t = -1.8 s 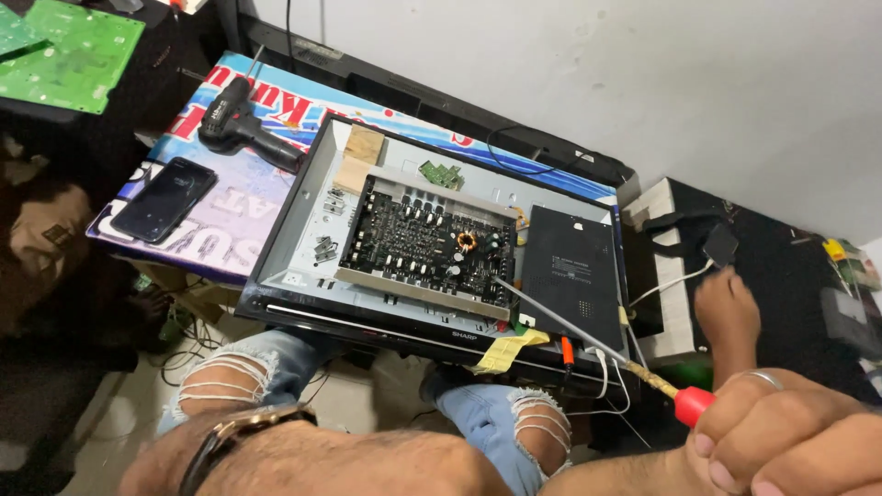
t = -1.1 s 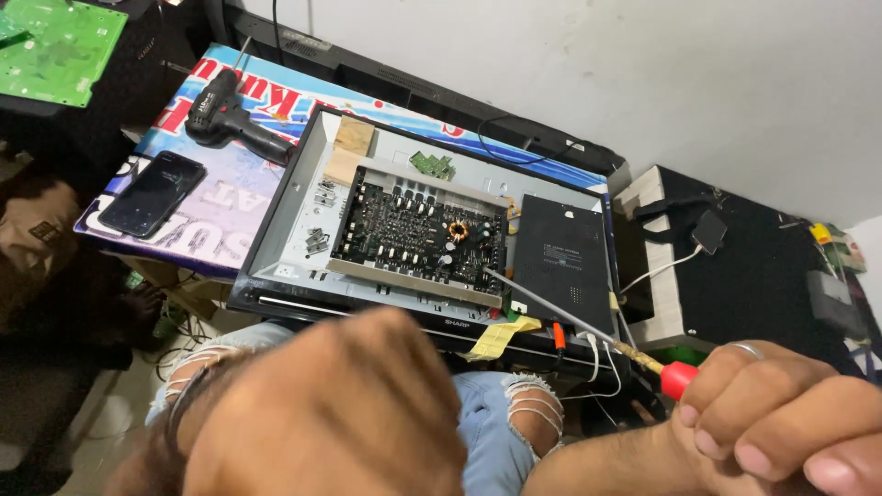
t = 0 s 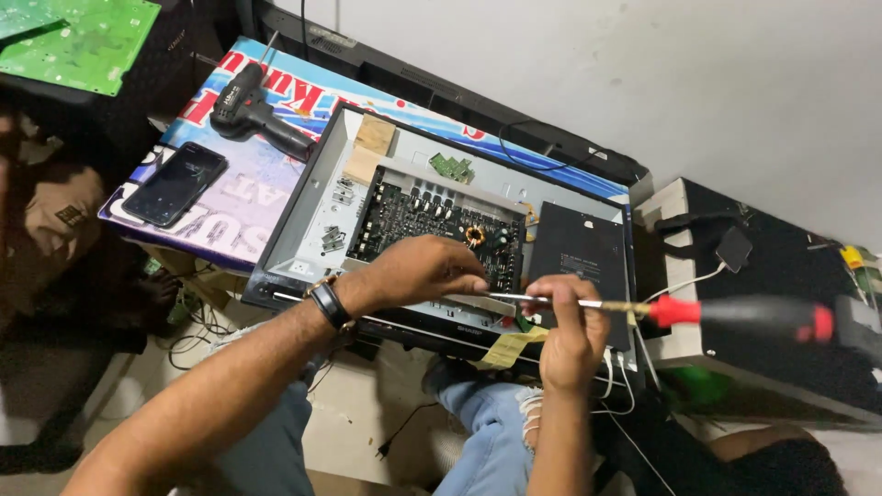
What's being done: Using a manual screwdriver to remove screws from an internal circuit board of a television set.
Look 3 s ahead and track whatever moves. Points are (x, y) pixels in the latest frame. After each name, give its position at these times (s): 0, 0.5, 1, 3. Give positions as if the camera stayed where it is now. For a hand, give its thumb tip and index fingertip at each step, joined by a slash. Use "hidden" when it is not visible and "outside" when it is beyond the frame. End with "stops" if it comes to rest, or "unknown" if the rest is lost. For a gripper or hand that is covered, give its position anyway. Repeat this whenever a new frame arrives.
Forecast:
long screwdriver with red and black handle: (667, 311) (623, 403) (621, 390) (621, 383)
left hand: (484, 285)/(481, 277) (384, 185)/(385, 177) (383, 207)/(386, 180) outside
right hand: (568, 284)/(542, 292) (616, 334)/(566, 330) (610, 326)/(553, 326) (576, 313)/(583, 324)

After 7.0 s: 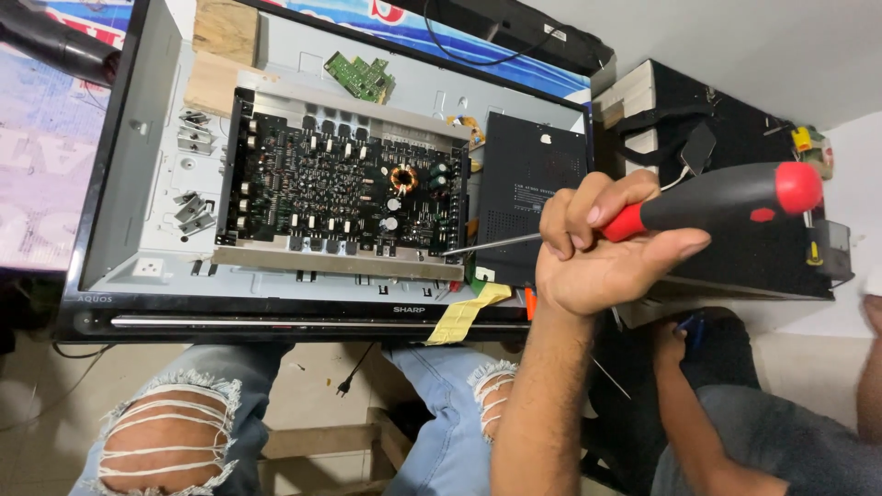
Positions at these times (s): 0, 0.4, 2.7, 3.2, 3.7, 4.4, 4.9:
long screwdriver with red and black handle: (620, 223) (604, 214) (604, 229) (615, 232) (619, 233) (630, 236) (614, 255)
right hand: (700, 243)/(599, 218) (672, 216)/(626, 167) (804, 240)/(679, 175) (771, 257)/(737, 159) (766, 292)/(692, 149) (740, 283)/(660, 185) (695, 231)/(662, 207)

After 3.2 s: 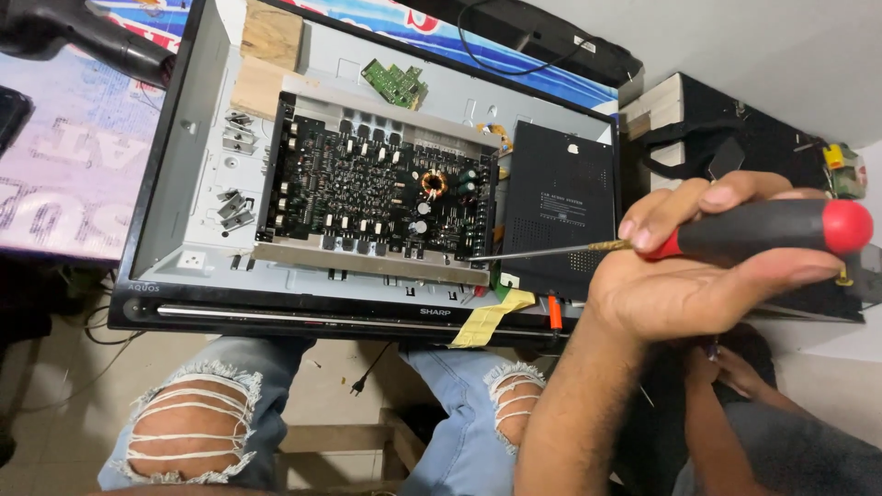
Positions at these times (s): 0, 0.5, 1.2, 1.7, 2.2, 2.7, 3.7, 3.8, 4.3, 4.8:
long screwdriver with red and black handle: (656, 244) (660, 246) (669, 249) (651, 267) (670, 246) (694, 252) (764, 283) (778, 293) (774, 320) (743, 322)
right hand: (819, 275)/(785, 177) (813, 309)/(738, 165) (782, 300)/(701, 199) (736, 247)/(702, 222) (744, 289)/(758, 197) (768, 231)/(732, 226) outside/(799, 250) outside/(821, 256) outside/(819, 295) (874, 318)/(785, 289)

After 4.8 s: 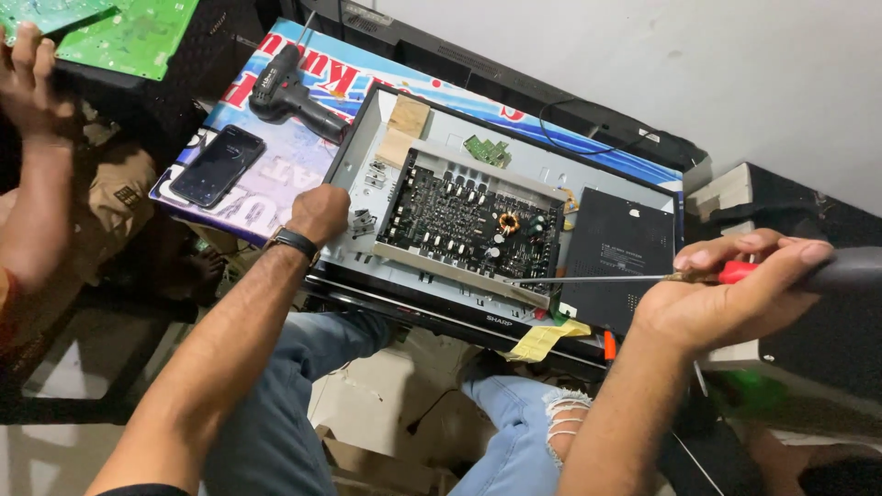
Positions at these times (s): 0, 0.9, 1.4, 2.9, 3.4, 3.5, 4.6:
long screwdriver with red and black handle: (736, 273) (679, 254) (636, 229) (592, 183) (591, 183) (589, 185) (561, 188)
left hand: (338, 212)/(338, 219) (483, 231)/(493, 206) (525, 263)/(522, 267) (512, 257)/(502, 259) (511, 260)/(492, 259) (509, 259)/(503, 259) (506, 269)/(493, 267)
right hand: (816, 251)/(770, 252) (762, 260)/(703, 223) (707, 222)/(712, 185) (579, 182)/(580, 164) (579, 184)/(580, 166) (574, 184)/(574, 169) (669, 162)/(601, 152)

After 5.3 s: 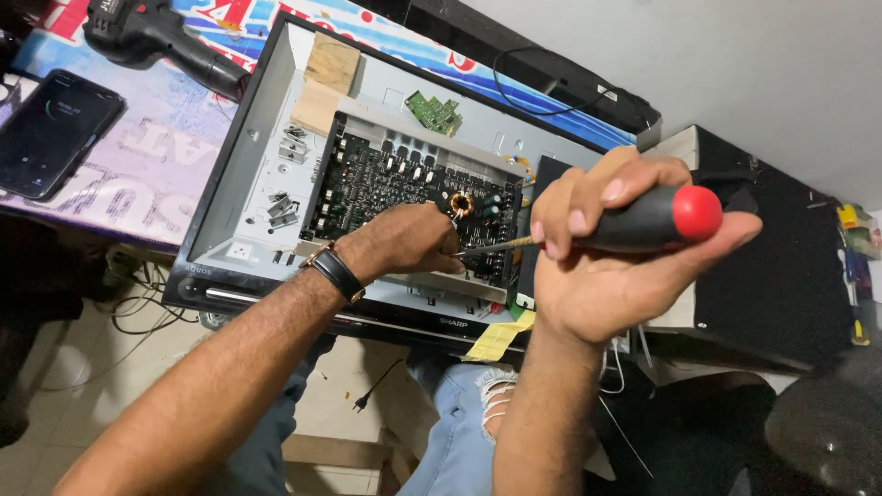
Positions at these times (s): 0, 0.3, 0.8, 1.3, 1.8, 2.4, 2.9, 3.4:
long screwdriver with red and black handle: (565, 236) (560, 244) (582, 249) (570, 252) (579, 245) (598, 256) (587, 257) (584, 260)
left hand: (460, 273)/(433, 268) (458, 273)/(432, 268) (428, 242)/(416, 260) (442, 247)/(456, 252) (433, 249)/(441, 253) (432, 251)/(426, 260) (430, 253)/(427, 256) (419, 248)/(435, 251)
right hand: (749, 235)/(610, 201) (749, 244)/(612, 214) (753, 302)/(661, 191) (741, 241)/(612, 226) (760, 239)/(625, 212) (735, 286)/(651, 209) (757, 268)/(621, 225) (719, 305)/(644, 216)

